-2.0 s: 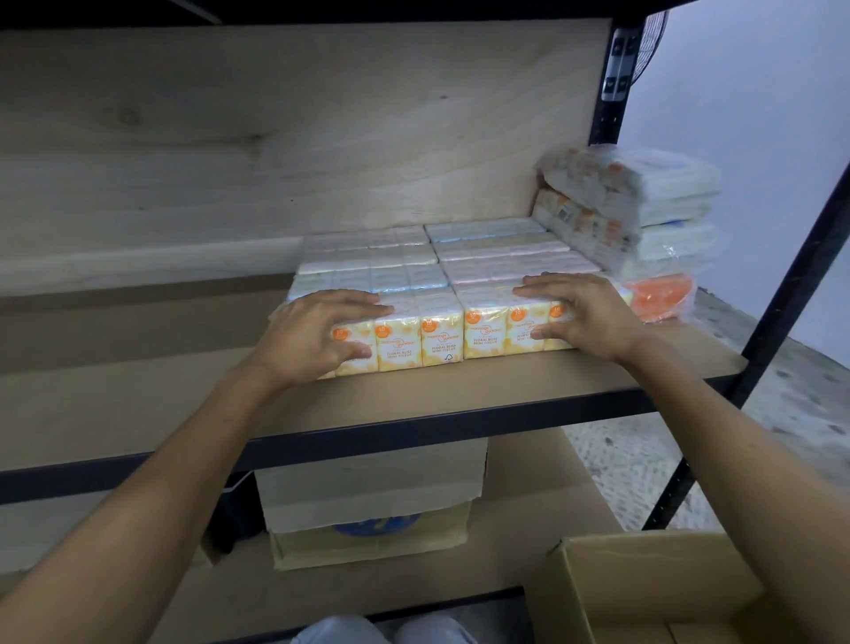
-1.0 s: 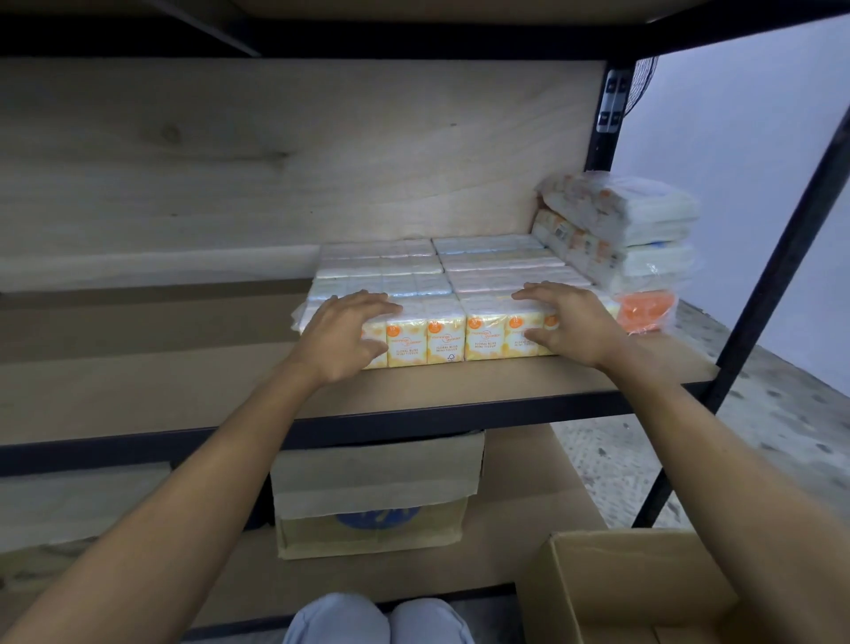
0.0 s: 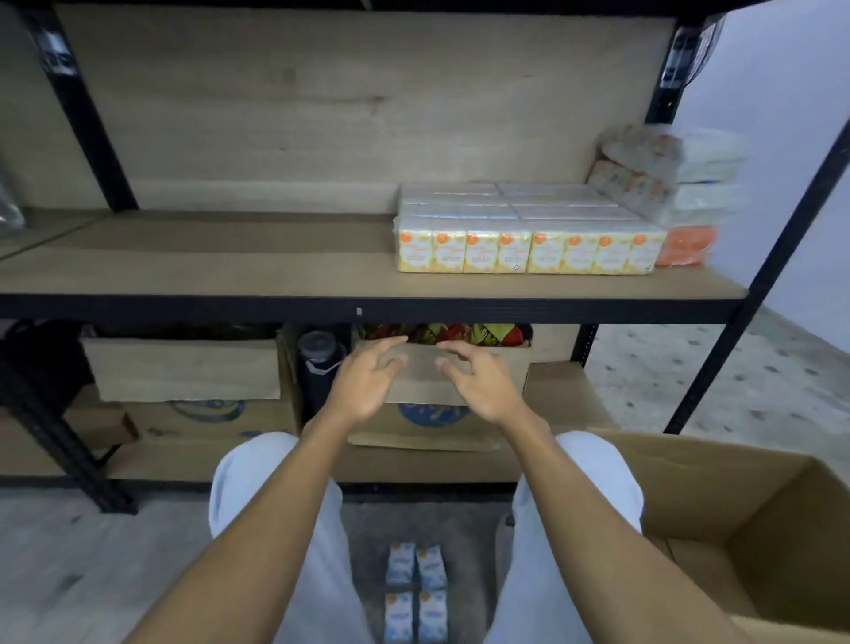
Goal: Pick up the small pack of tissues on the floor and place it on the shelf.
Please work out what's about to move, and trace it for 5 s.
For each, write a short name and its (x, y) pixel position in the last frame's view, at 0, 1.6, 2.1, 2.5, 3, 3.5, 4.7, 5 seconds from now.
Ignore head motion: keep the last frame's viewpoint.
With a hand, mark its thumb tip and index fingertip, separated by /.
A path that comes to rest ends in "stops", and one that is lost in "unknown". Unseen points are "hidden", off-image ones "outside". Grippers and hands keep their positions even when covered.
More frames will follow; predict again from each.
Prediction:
small blue tissue pack: (398, 616) (397, 625) (399, 623) (401, 616) (395, 559) (371, 412) (311, 256) (312, 256)
small blue tissue pack: (433, 615) (432, 617) (431, 618) (432, 592) (432, 556) (415, 407) (347, 256) (346, 256)
left hand: (402, 356)/(407, 335) (406, 629)/(401, 598) (407, 627)/(399, 596) (402, 623)/(405, 595) (410, 579)/(400, 560) (383, 444)/(372, 417) (330, 288)/(322, 263) (324, 284)/(319, 261)
right hand: (439, 361)/(436, 345) (415, 610)/(423, 597) (423, 592)/(427, 607) unknown

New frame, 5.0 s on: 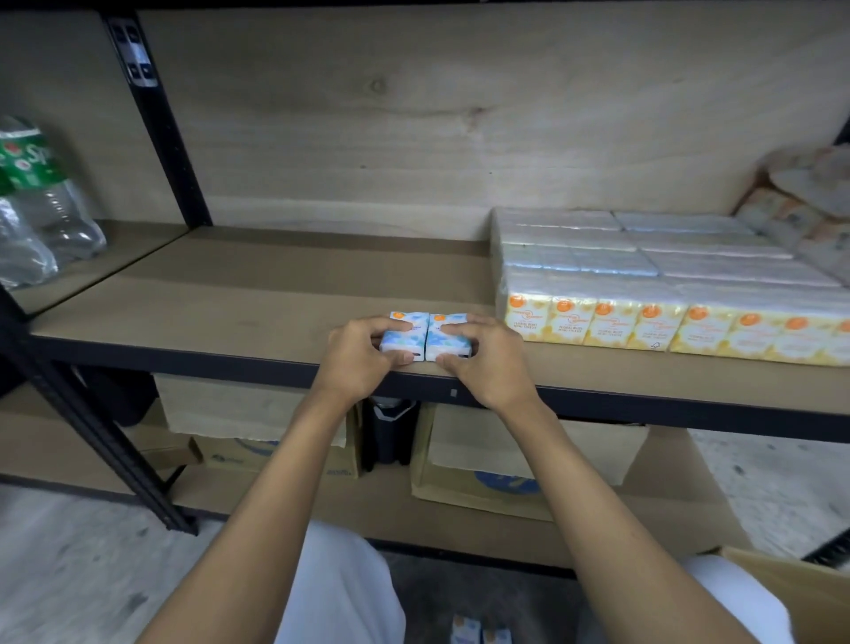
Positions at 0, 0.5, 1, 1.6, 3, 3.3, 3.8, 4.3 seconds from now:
small blue tissue pack: (406, 335) (402, 314) (404, 298) stops
small blue tissue pack: (448, 336) (440, 315) (440, 300) stops
left hand: (413, 356)/(407, 324) (408, 334)/(405, 304) (410, 319)/(407, 293) (410, 312)/(405, 288) (408, 330)/(403, 307) (421, 376)/(418, 349) (463, 523)/(460, 488) (470, 628)/(464, 595)
right hand: (441, 356)/(448, 324) (429, 331)/(436, 304) (429, 316)/(436, 290) (431, 311)/(438, 286) (435, 340)/(437, 315) (444, 391)/(445, 360) (480, 526)/(477, 487) (503, 638)/(501, 619)

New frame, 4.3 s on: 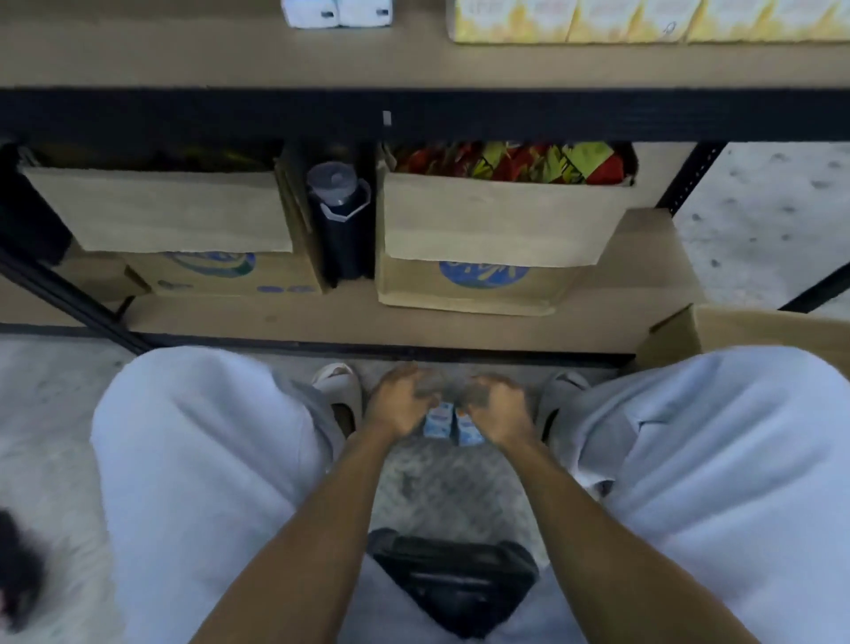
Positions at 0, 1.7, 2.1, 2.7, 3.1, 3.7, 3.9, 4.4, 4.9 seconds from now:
small blue tissue pack: (438, 420) (440, 417) (441, 417) (431, 380) (416, 310) (294, 71) (265, 16) (288, 21) (295, 15)
small blue tissue pack: (467, 426) (467, 417) (467, 414) (470, 378) (464, 312) (391, 72) (368, 20) (359, 20) (358, 15)
left hand: (435, 395)/(431, 373) (445, 436)/(441, 408) (436, 431)/(436, 412) (426, 396)/(429, 380) (425, 334)/(417, 309) (317, 125)/(295, 72) (290, 65)/(266, 13) (301, 49)/(288, 17) (308, 38)/(294, 7)
right hand: (467, 400)/(467, 387) (458, 432)/(465, 413) (455, 427)/(462, 412) (458, 401)/(462, 377) (449, 345)/(459, 311) (371, 133)/(385, 63) (347, 71)/(365, 7) (334, 45)/(354, 4) (333, 35)/outside

